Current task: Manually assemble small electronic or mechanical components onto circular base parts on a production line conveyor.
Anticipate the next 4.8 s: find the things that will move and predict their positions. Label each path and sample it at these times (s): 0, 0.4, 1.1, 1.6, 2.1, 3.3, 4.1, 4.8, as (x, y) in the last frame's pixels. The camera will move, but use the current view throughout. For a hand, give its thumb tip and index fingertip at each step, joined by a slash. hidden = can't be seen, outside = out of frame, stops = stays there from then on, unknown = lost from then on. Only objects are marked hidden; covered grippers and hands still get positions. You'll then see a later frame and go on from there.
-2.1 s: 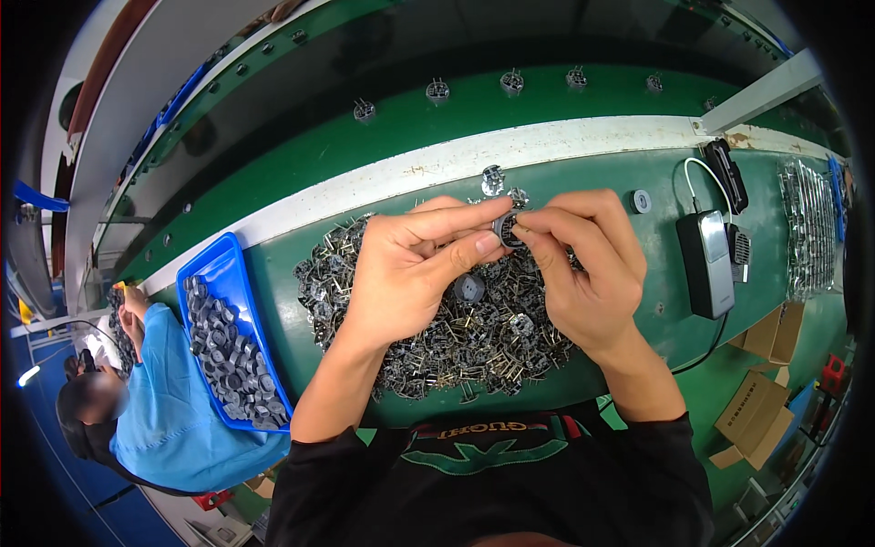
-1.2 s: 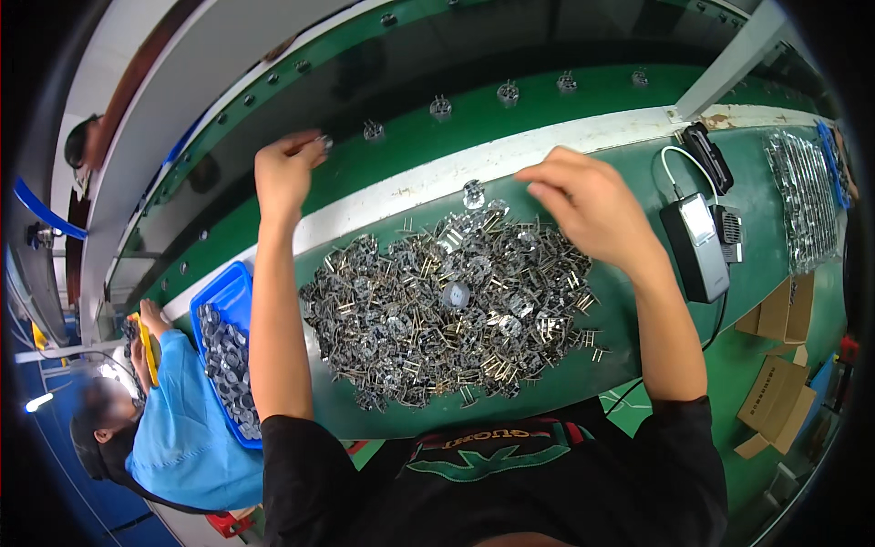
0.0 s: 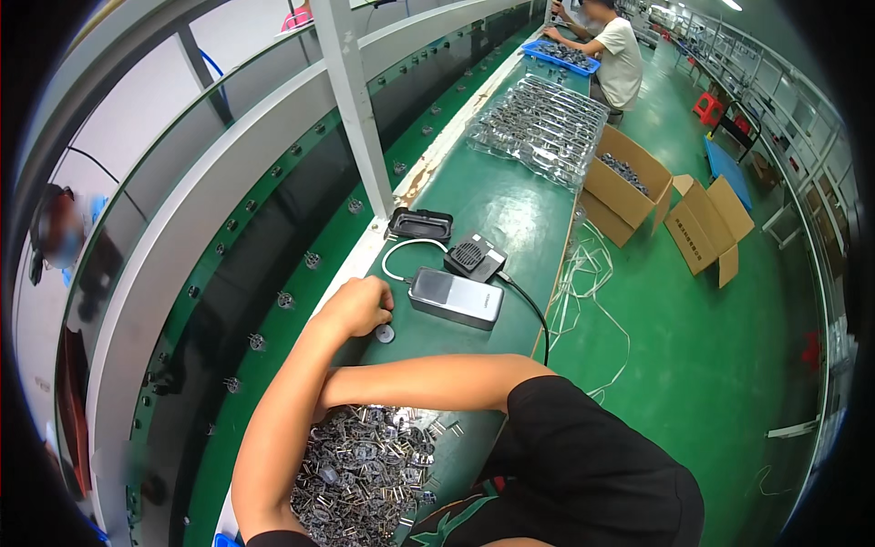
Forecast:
gray round base: (384, 332) (391, 345) (236, 445) (256, 450) (260, 464) (212, 432) stops
metal pin insert: hidden hidden (277, 405) (255, 442) (268, 457) (211, 430) stops
gray round base: (326, 473) (326, 473) (326, 473) (326, 473) (326, 473) (326, 473) (309, 489) (272, 457)
left hand: (391, 326)/(381, 310) (392, 353)/(391, 335) (229, 456)/(221, 422) (257, 454)/(256, 425) (258, 453)/(276, 429) (280, 467)/(271, 454) (330, 493)/(317, 487) (260, 451)/(276, 438)
right hand: (291, 420)/(282, 415) (270, 397)/(278, 403) (285, 411)/(273, 403) (267, 429)/(250, 431) (278, 445)/(256, 446) (322, 385)/(312, 385) (317, 392)/(319, 389) (280, 395)/(267, 390)

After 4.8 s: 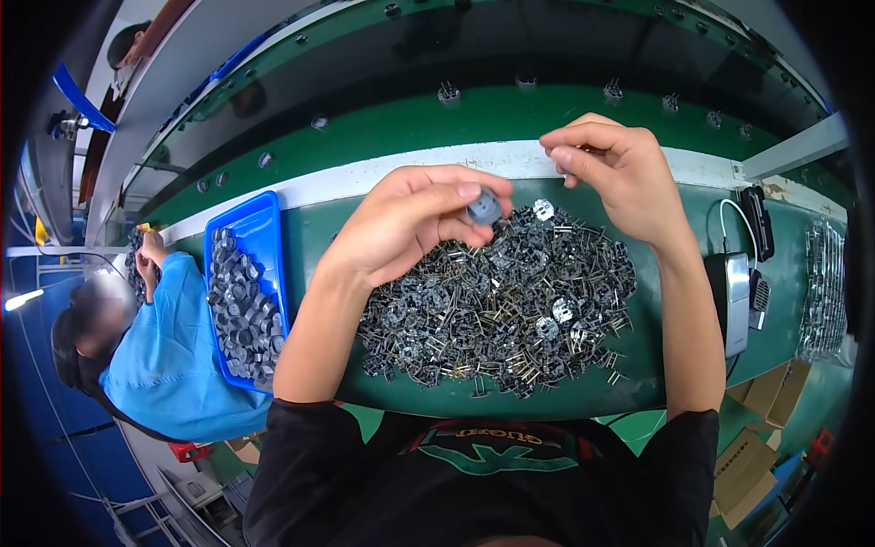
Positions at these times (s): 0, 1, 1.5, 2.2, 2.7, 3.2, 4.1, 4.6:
gray round base: (483, 208) (486, 202) (474, 201) (471, 208) (537, 81) (582, 85) stops
metal pin insert: (551, 152) (485, 194) (477, 196) (482, 200) (532, 78) (581, 81) stops
pile of metal pin inserts: (495, 301) (495, 301) (495, 301) (495, 301) (495, 301) (468, 287) (483, 283) (478, 265)
left hand: (476, 186)/(503, 192) (479, 154)/(513, 171) (491, 233)/(502, 172) (505, 223)/(504, 146) (372, 343)/(309, 305) (451, 373)/(344, 294) (567, 387)/(599, 350) (549, 392)/(576, 353)
right hand: (558, 164)/(547, 142) (528, 192)/(526, 176) (540, 189)/(540, 175) (518, 202)/(508, 174) (551, 83)/(552, 75) (541, 113)/(568, 109) (656, 235)/(659, 215) (625, 250)/(649, 188)

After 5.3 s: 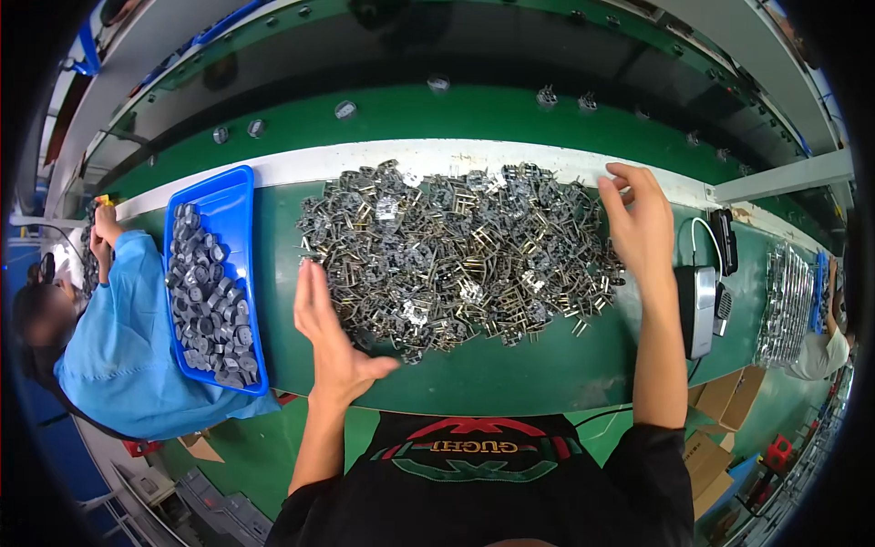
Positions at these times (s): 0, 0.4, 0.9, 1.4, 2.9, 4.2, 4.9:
gray round base: (437, 85) (437, 85) (461, 84) (465, 86) (484, 71) stops
metal pin insert: hidden (566, 184) (495, 88) (462, 82) (482, 68) stops
gray round base: (346, 109) (346, 109) (346, 109) (346, 109) (346, 109) (430, 98) (431, 92)
metal pin insert: hidden hidden hidden hidden (358, 180) (426, 92) (427, 89)
gray round base: (256, 127) (256, 127) (256, 127) (256, 127) (256, 127) (256, 127) (310, 109)
left hand: (410, 350)/(311, 266) (399, 120)/(396, 93) (458, 101)/(460, 82) (479, 105)/(470, 88) (308, 160)/(306, 138) (459, 122)/(450, 103) (411, 92)/(409, 75)
right hand: (591, 197)/(610, 172) (574, 184)/(577, 183) (504, 97)/(505, 91) (485, 85)/(490, 83) (441, 172)/(432, 170) (471, 102)/(475, 102) (477, 100)/(471, 85)

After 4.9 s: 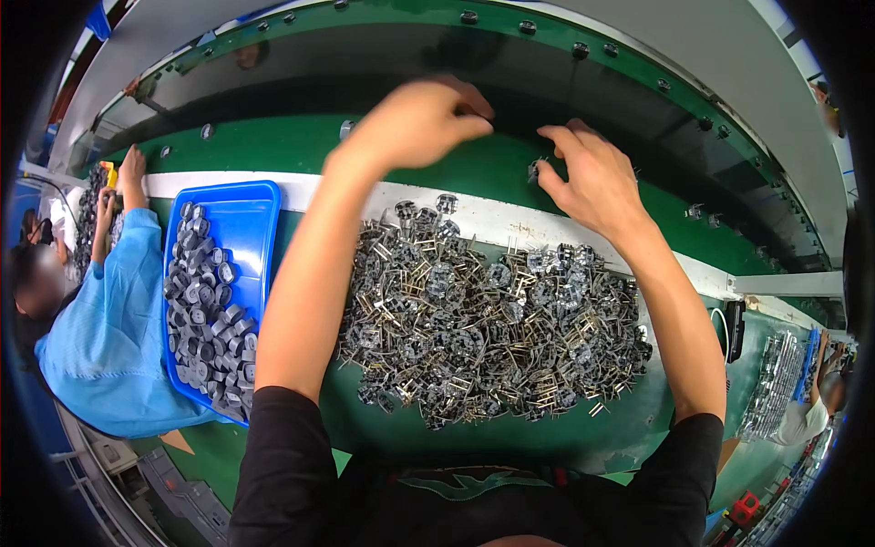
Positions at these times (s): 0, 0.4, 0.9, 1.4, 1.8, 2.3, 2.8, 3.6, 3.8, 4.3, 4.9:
gray round base: (536, 171) (545, 202) stops
metal pin insert: (536, 168) (547, 199) stops
gray round base: (386, 142) (418, 142) (413, 148) (424, 152) (431, 150) (448, 156) hidden hidden hidden hidden hidden
metal pin insert: hidden (428, 214) (446, 207) (446, 150) (448, 150) (463, 155) hidden hidden hidden hidden hidden
gray round base: (347, 130) (347, 130) (347, 130) (347, 130) (347, 130) hidden hidden (429, 131) (437, 138) (456, 146) (471, 150)
metal pin insert: hidden hidden hidden hidden hidden hidden (423, 209) (454, 206) (464, 191) (471, 142) (478, 148)
left hand: (479, 136)/(478, 114) (426, 155)/(438, 127) (444, 164)/(455, 133) (458, 163)/(469, 119) (466, 164)/(472, 122) (463, 144)/(474, 109) (439, 133)/(443, 121) (437, 140)/(447, 107) (444, 148)/(454, 114) (457, 159)/(461, 118) (469, 159)/(470, 122)
right hand: (546, 162)/(543, 143) (462, 219)/(454, 202) (481, 202)/(478, 193) (477, 143)/(481, 141) (476, 142)/(484, 143) (486, 150)/(485, 135) (424, 205)/(429, 183) (457, 207)/(439, 197) (465, 194)/(453, 182) (466, 134)/(468, 126) (476, 141)/(475, 131)

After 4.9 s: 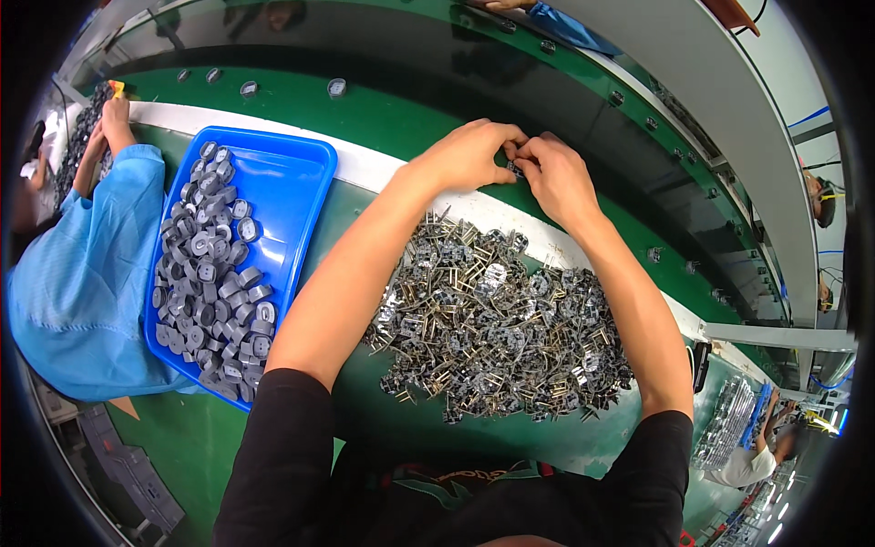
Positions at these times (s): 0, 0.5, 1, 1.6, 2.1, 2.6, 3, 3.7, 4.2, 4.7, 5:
gray round base: (514, 168) (615, 220) stops
metal pin insert: (517, 168) (617, 218) stops
gray round base: (336, 88) (447, 130) (504, 158) (504, 164) (503, 164) (530, 163) stops
metal pin insert: hidden (519, 240) (519, 219) (513, 163) (507, 164) (531, 161) stops
bunch of gray round bases: hidden hidden hidden hidden hidden hidden hidden hidden (270, 266) (558, 355) (570, 368)
gray round base: hidden hidden hidden hidden hidden hidden hidden hidden hidden (587, 352) (607, 366)
metal pin insert: hidden hidden hidden hidden hidden (512, 230) (512, 214) hidden hidden (623, 375) (635, 374)
left hand: (513, 176)/(520, 144) (376, 88)/(353, 62) (491, 168)/(513, 141) (502, 179)/(502, 151) (508, 182)/(497, 155) (452, 138)/(433, 106) (228, 259)/(218, 244) (253, 286)/(246, 254) (233, 268)/(258, 221) (566, 348)/(573, 305) (580, 357)/(585, 335)
right hand: (522, 162)/(521, 152) (528, 242)/(521, 233) (540, 219)/(536, 210) (523, 160)/(528, 162) (518, 163)/(524, 163) (529, 228)/(513, 211) (521, 222)/(521, 210) (615, 368)/(620, 349) (592, 365)/(600, 354) (595, 370)/(608, 360) (606, 369)/(621, 363)

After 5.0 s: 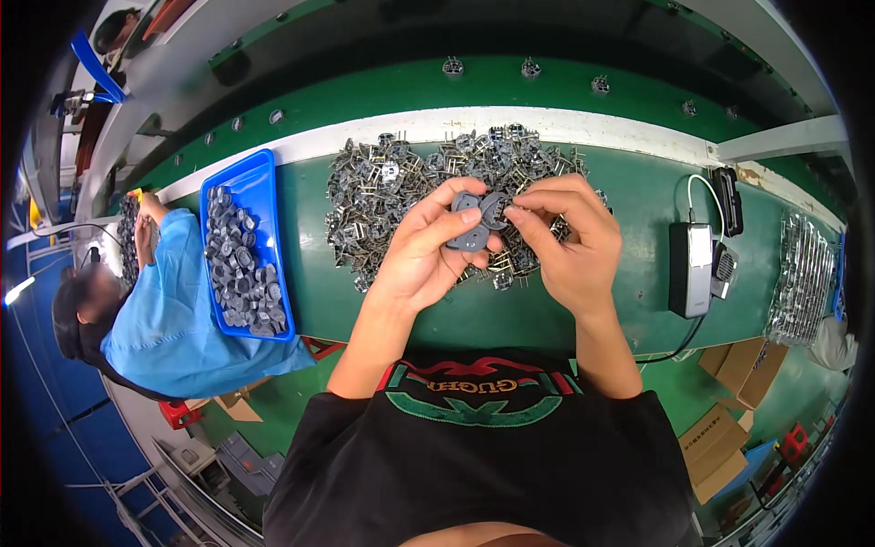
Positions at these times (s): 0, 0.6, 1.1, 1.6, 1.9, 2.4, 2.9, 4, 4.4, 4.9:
bunch of gray round bases: (472, 223) (457, 228) (463, 212) (408, 181) (428, 184) (461, 207) (473, 232) (426, 214) (435, 221) (424, 217)
gray round base: (494, 208) (475, 225) (511, 195) (599, 96) stops
metal pin insert: (506, 205) (480, 223) (513, 193) (600, 92) stops
gray round base: hidden hidden hidden hidden hidden (494, 203) hidden (469, 207) (468, 216) (475, 186)
metal pin insert: hidden hidden hidden hidden (586, 163) (529, 222) hidden (483, 195) (472, 214) (477, 184)
left hand: (469, 209)/(483, 187) (473, 215)/(482, 204) (482, 211)/(489, 193) (398, 163)/(414, 154) (413, 169)/(426, 155) (491, 219)/(491, 187) (495, 241)/(498, 209) (475, 227)/(460, 185) (474, 230)/(461, 192) (458, 221)/(446, 192)
right hand: (511, 213)/(517, 201) (501, 230)/(498, 219) (532, 195)/(534, 178) (612, 109)/(606, 95) (594, 163)/(589, 150) (539, 218)/(533, 203) (508, 229)/(508, 212) (491, 201)/(495, 186) (478, 207)/(481, 194) (489, 181)/(495, 167)

